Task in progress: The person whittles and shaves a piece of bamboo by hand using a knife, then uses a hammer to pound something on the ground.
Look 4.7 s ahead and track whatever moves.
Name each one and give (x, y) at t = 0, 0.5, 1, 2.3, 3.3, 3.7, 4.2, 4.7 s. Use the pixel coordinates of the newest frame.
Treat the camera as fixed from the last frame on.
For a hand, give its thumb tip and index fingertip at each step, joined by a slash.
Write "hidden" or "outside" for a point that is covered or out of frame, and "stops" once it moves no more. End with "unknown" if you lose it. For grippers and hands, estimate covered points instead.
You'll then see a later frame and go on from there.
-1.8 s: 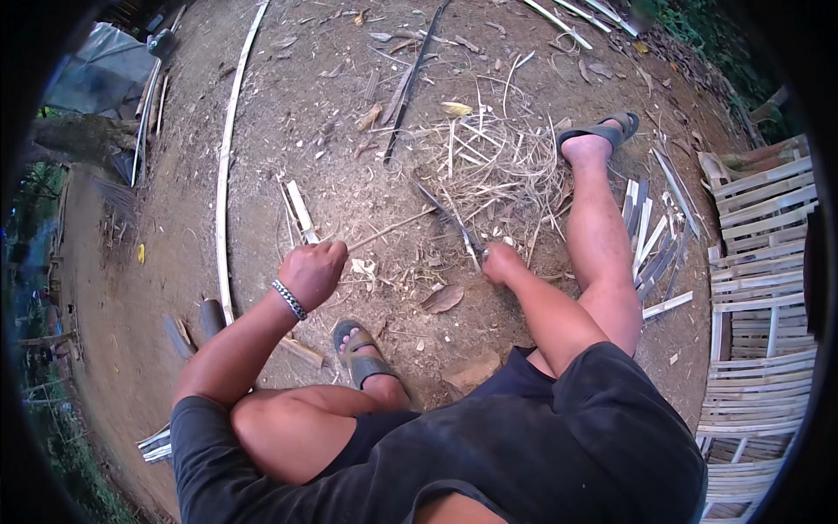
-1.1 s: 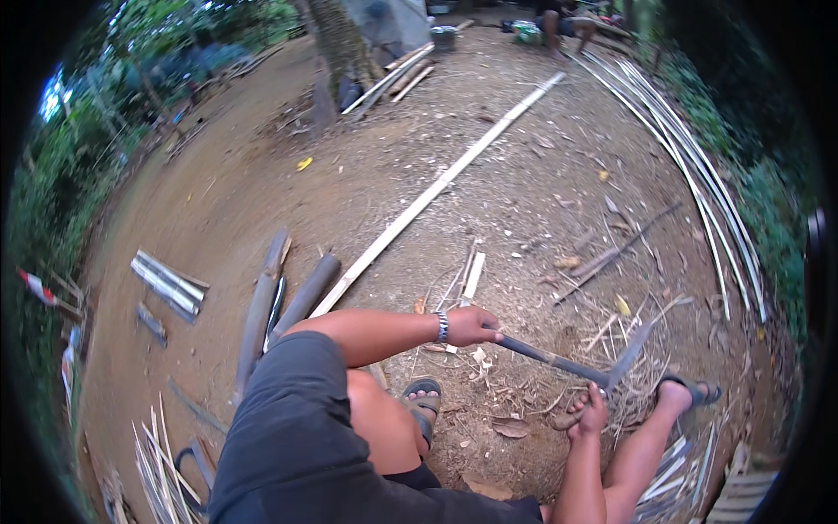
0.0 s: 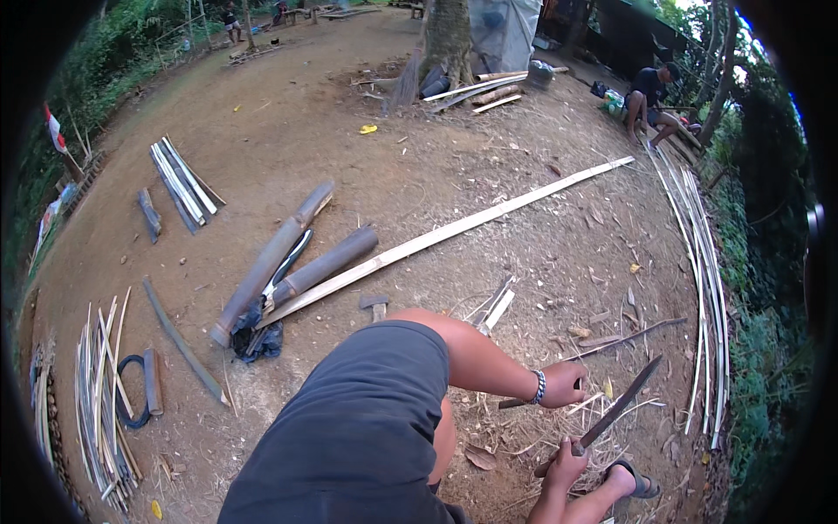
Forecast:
long knife (machete): (604, 423) (574, 437) (537, 432) (507, 428) (509, 414) (515, 412) (502, 406) (518, 436)
short bamboo strip with dark skin: (537, 398) (549, 376) (520, 380) (515, 395) stops
left hand: (583, 397)/(576, 388) (571, 363)/(571, 362) (512, 359)/(511, 354) (494, 378)/(490, 372) (493, 374)/(478, 370) stops
right hand: (565, 437)/(568, 440) (539, 450)/(541, 453) (510, 450)/(513, 454) (495, 444)/(498, 435) (492, 441)/(497, 432) (498, 452)/(500, 443) (488, 450)/(492, 436) (503, 471)/(510, 465)

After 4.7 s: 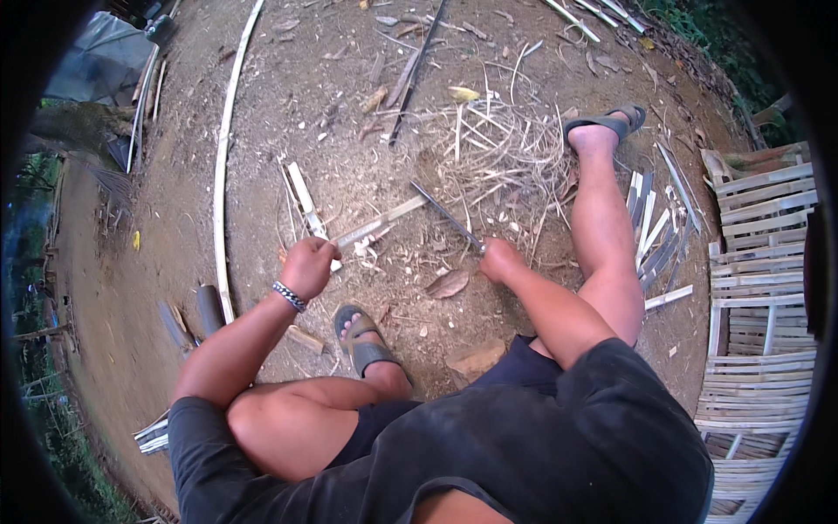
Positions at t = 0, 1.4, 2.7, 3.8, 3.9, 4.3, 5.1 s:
long knife (machete): (456, 225) (388, 240) (370, 250) (440, 215) (436, 215) (445, 213) (454, 228)
left hand: (332, 245)/(334, 259) (345, 265)/(348, 277) (350, 266)/(357, 280) (358, 268)/(345, 280) (356, 269)/(344, 282) (325, 262)/(332, 274) (643, 345)/(630, 311)
right hand: (486, 264)/(486, 249) (446, 275)/(436, 265) (428, 279)/(419, 270) (469, 252)/(463, 239) (466, 253)/(460, 240) (477, 246)/(475, 238) (463, 276)/(461, 269)

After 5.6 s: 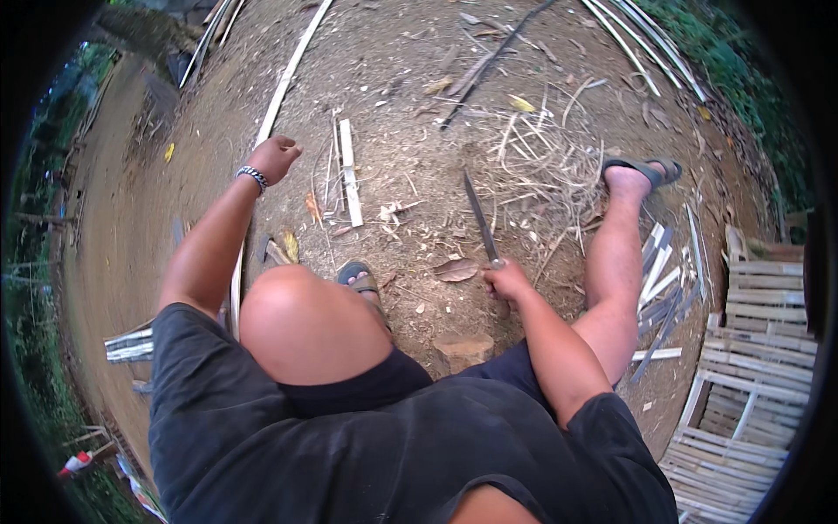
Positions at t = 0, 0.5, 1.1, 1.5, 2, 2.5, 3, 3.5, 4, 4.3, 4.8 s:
long knife (machete): (484, 232) (493, 248) (485, 246) (487, 249) (486, 249) (488, 247) (487, 245) (501, 263) (491, 257) (486, 263) (489, 256)
short pale bamboo strip with a node: (350, 169) (350, 169) (327, 164) (360, 178) (330, 168) (413, 195) (451, 158) (458, 166) (420, 180) (395, 187) (400, 193)
left hand: (306, 151)/(298, 147) (352, 199)/(342, 196) (339, 209)/(342, 201) (389, 212)/(394, 200) (346, 173)/(349, 156) (383, 188)/(388, 179) (415, 164)/(406, 160) (426, 154)/(437, 140) (373, 187)/(374, 177) (352, 195)/(357, 186) (356, 192)/(340, 167)
right hand: (483, 275)/(485, 271) (488, 293)/(494, 291) (478, 294)/(483, 290) (476, 296)/(480, 294) (477, 295)/(482, 290) (479, 296)/(486, 288) (485, 294)/(490, 291) (502, 317)/(510, 310) (489, 312)/(494, 308) (478, 309)/(483, 302) (480, 301)/(484, 294)

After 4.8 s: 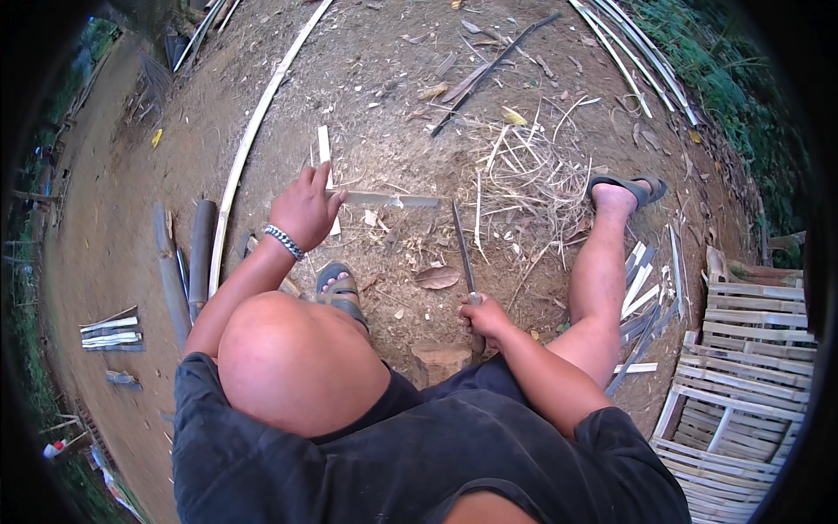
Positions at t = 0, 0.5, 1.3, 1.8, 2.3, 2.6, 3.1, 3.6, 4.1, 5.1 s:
long knife (machete): (467, 266) (466, 266) (382, 172) (400, 157) (420, 165) (415, 157) (443, 178) (421, 194) (464, 205) (459, 196)
short pale bamboo strip with a node: (384, 199) (386, 207) (405, 169) (410, 168) (423, 165) (415, 161) (417, 165) (403, 164) (409, 167) (417, 170)
left hand: (340, 195)/(325, 169) (348, 206)/(332, 224) (374, 176)/(360, 193) (382, 177)/(369, 193) (390, 174)/(377, 191) (384, 171)/(374, 187) (378, 173)/(368, 188) (372, 168)/(364, 188) (371, 178)/(362, 189) (374, 185)/(359, 194)
right hand: (456, 310)/(461, 302) (455, 306)/(457, 303) (401, 235)/(410, 221) (413, 218)/(416, 208) (424, 223)/(425, 215) (426, 219)/(424, 207) (439, 223)/(440, 214) (454, 251)/(457, 239) (467, 245)/(471, 246) (454, 239)/(456, 230)

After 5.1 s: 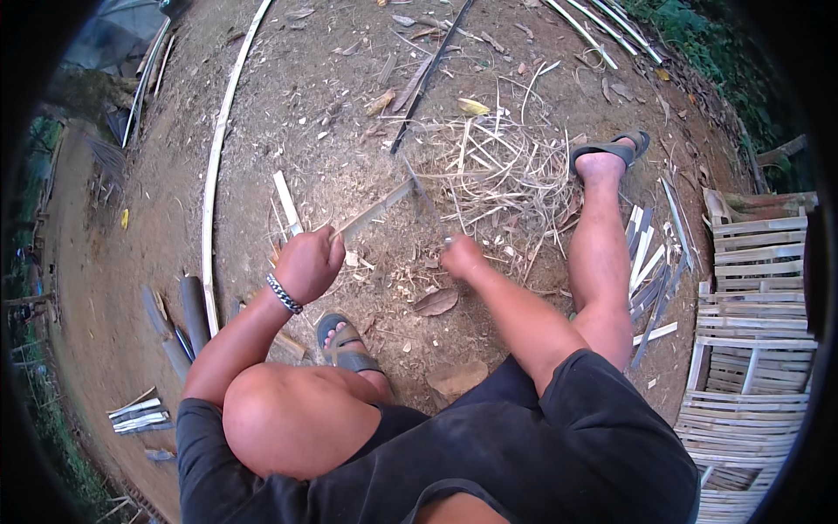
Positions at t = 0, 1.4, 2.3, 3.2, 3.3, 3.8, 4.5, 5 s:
long knife (machete): (428, 210) (360, 217) (418, 201) (360, 244) (419, 208) (419, 212) (334, 241) (356, 213)
short pale bamboo strip with a node: (373, 211) (352, 225) (368, 218) (358, 214) (364, 213) (350, 219) (355, 210) (352, 210)
left hand: (333, 240)/(321, 251) (322, 253)/(310, 257) (335, 253)/(318, 258) (323, 245)/(311, 252) (323, 246)/(313, 251) (321, 245)/(310, 252) (308, 234)/(316, 259) (324, 242)/(329, 263)
right hand: (435, 256)/(435, 245) (400, 273)/(394, 253) (448, 247)/(439, 232) (424, 276)/(415, 259) (444, 258)/(437, 245) (458, 248)/(458, 241) (390, 282)/(386, 266) (392, 262)/(387, 242)

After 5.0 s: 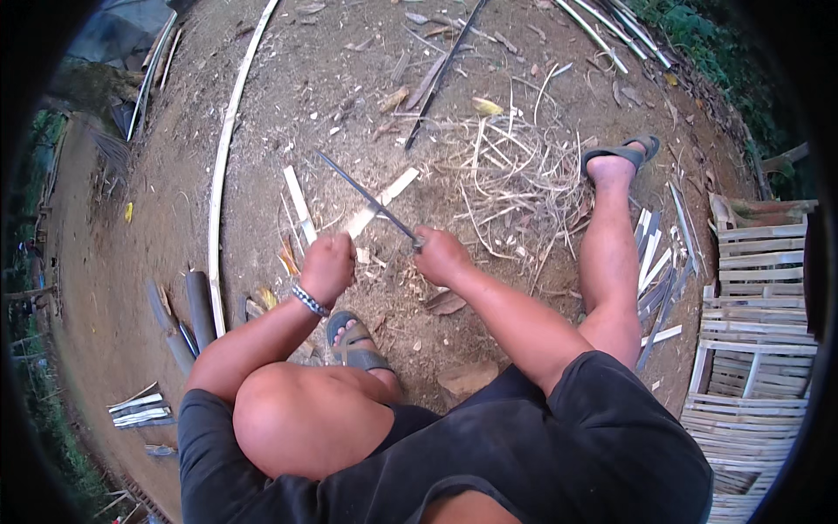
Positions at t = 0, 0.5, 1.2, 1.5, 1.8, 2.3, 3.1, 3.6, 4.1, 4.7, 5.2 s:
long knife (machete): (380, 207) (340, 216) (384, 209) (396, 218) (431, 216) (407, 216) (425, 201) (445, 205) (441, 203) (383, 222) (442, 203)
left hand: (347, 235)/(351, 256) (337, 227)/(346, 246) (341, 218)/(349, 235) (334, 220)/(341, 238) (334, 214)/(340, 232) (333, 218)/(340, 237) (345, 224)/(353, 250) (323, 228)/(331, 235) (340, 240)/(337, 225) (338, 249)/(334, 237) (340, 245)/(338, 233)
right hand: (414, 258)/(409, 238) (411, 255)/(403, 241) (445, 255)/(443, 244) (440, 266)/(438, 253) (459, 264)/(459, 251) (440, 268)/(439, 257) (445, 250)/(443, 234) (463, 247)/(465, 240) (456, 255)/(457, 246) (434, 256)/(422, 247) (471, 240)/(469, 235)

